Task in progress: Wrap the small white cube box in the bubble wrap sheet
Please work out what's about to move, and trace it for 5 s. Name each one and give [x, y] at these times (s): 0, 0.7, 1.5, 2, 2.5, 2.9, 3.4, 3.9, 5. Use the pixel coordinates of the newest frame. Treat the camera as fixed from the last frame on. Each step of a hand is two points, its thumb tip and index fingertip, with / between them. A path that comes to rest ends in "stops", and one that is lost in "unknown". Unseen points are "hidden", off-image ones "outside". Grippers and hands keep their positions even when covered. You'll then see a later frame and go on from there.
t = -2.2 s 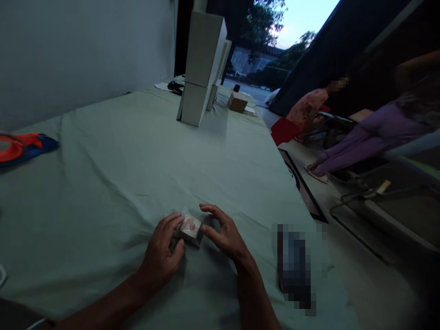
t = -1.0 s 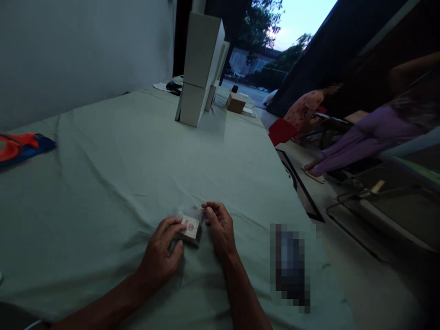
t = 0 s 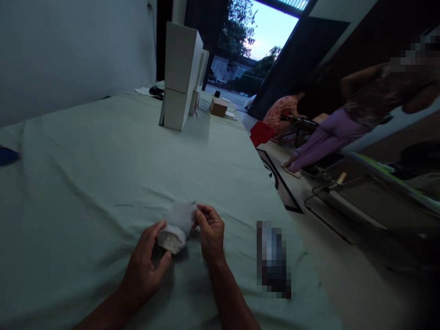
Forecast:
small white cube box with red logo: [170, 241] [175, 251] [174, 245] [180, 245] [175, 244] stops
clear bubble wrap sheet: [177, 225] [182, 228] [181, 230] [179, 236] [179, 230] [181, 229] [180, 233] [180, 228] [177, 246]
left hand: [166, 247]/[166, 224] [166, 251]/[169, 241] [166, 240]/[161, 249] [150, 227]/[146, 219] [157, 235]/[151, 215] [161, 240]/[165, 229] [153, 229]/[151, 218] [155, 236]/[158, 219] [151, 272]/[154, 271]
right hand: [197, 210]/[196, 207] [193, 216]/[201, 200] [188, 223]/[194, 203] [209, 217]/[208, 203] [208, 213]/[208, 204] [205, 212]/[202, 214] [217, 209]/[213, 218] [210, 211]/[206, 206] [183, 270]/[191, 283]

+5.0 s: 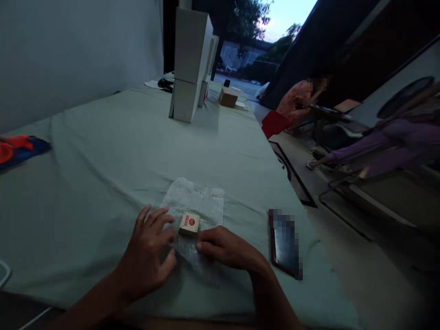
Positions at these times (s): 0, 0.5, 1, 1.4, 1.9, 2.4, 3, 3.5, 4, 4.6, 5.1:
left hand: [171, 246]/[174, 245] [170, 253]/[170, 253] [184, 264]/[185, 249] [186, 260]/[186, 242] [172, 256]/[179, 221] [171, 265]/[179, 227] [153, 260]/[166, 262] [158, 253]/[172, 251] [164, 253]/[173, 256] [168, 249]/[176, 250] [173, 238]/[178, 241]
right hand: [199, 246]/[207, 257] [205, 239]/[205, 233] [196, 235]/[193, 213] [196, 229]/[197, 208] [195, 234]/[195, 214] [193, 238]/[194, 214] [196, 241]/[197, 213] [196, 240]/[197, 214] stops

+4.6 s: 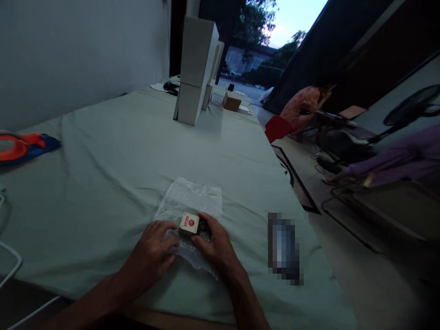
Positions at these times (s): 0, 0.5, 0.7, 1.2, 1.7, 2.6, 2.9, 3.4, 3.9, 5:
small white cube box with red logo: [189, 225] [188, 225] [191, 224] [191, 224] [191, 227] [190, 234] [190, 233] [184, 228] hidden hidden
clear bubble wrap sheet: [190, 222] [191, 218] [193, 209] [192, 209] [193, 211] [194, 219] [194, 219] [193, 213] [188, 214] [200, 214]
left hand: [168, 247]/[176, 248] [173, 236]/[178, 240] [178, 229]/[179, 232] [188, 220]/[184, 224] [190, 222]/[184, 227] [188, 223]/[186, 222] [188, 224]/[187, 220] [187, 222]/[189, 218] [169, 213]/[168, 201] [185, 227]/[187, 225]
right hand: [196, 238]/[196, 213] [193, 239]/[195, 216] [206, 235]/[200, 217] [202, 231]/[204, 223] [202, 225]/[209, 230] [205, 225]/[209, 225] [206, 225]/[209, 219] [192, 234]/[188, 236] [184, 238]/[181, 226] [189, 240]/[186, 233]

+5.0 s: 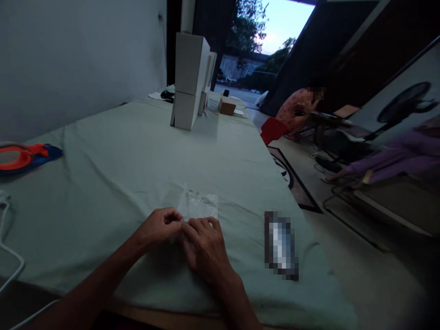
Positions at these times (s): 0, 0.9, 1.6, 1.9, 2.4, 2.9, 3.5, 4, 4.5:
clear bubble wrap sheet: [195, 213] [198, 219] [192, 213] [190, 215] [190, 215] [192, 216] [191, 216] [188, 222] [187, 236]
left hand: [180, 225]/[183, 224] [182, 235]/[194, 231] [182, 236]/[193, 231] [179, 235]/[188, 215] [181, 232]/[190, 222] [182, 235]/[192, 207] [183, 235]/[196, 224] [181, 230]/[183, 209] [183, 231]/[186, 224]
right hand: [185, 238]/[182, 231] [207, 232]/[217, 213] [193, 220]/[200, 207] [194, 233]/[193, 212] [194, 239]/[193, 213] [199, 219]/[198, 203] [203, 209]/[207, 202] [192, 217]/[189, 219] [196, 244]/[185, 226]

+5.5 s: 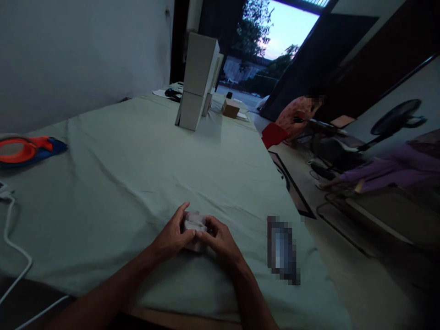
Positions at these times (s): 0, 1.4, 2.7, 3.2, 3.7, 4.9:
left hand: [194, 230]/[189, 202] [195, 230]/[196, 208] [191, 228]/[192, 209] [191, 228]/[193, 209] [190, 230]/[191, 208] [191, 231]/[197, 224]
right hand: [197, 232]/[196, 221] [200, 223]/[195, 226] [194, 241]/[194, 231] [195, 242]/[191, 230] [194, 245]/[206, 213] [201, 213]/[199, 209]

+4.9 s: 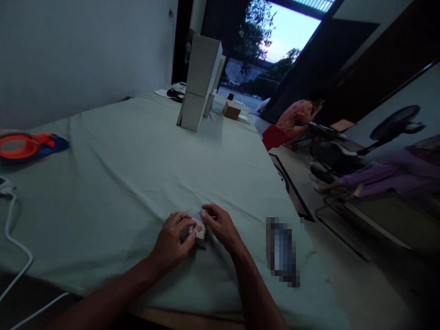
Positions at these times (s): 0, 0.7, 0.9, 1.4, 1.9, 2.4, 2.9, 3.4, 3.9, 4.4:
left hand: [192, 231]/[197, 224] [194, 231]/[198, 224] [194, 230]/[198, 223] [194, 234]/[200, 223] [193, 235]/[200, 226] [194, 234]/[200, 225] [193, 235]/[200, 225] [193, 234]/[199, 222] [192, 235]/[190, 209] [193, 241]/[195, 220]
right hand: [202, 213]/[200, 209] [201, 224]/[197, 224] [201, 229]/[197, 224] [201, 230]/[199, 229] [200, 231]/[200, 232] [201, 232]/[201, 233] [204, 233]/[202, 232] [205, 227]/[201, 229] [210, 219]/[210, 208] [204, 213]/[202, 216]

